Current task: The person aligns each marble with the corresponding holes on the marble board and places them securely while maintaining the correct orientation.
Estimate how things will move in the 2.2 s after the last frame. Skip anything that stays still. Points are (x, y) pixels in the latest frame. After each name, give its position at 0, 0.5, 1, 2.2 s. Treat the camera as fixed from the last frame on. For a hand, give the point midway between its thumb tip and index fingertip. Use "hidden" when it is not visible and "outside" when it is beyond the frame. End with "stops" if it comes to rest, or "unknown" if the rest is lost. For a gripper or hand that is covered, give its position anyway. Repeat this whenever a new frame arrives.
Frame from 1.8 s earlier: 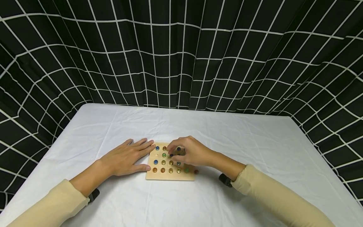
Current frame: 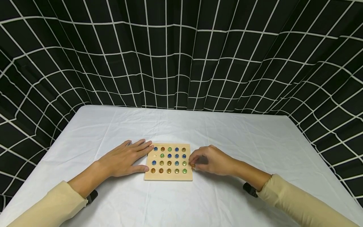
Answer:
amber glass marble: (193, 166) (181, 160) (168, 158) (154, 155)
right hand: (195, 167) (183, 161) (170, 157) (156, 154)

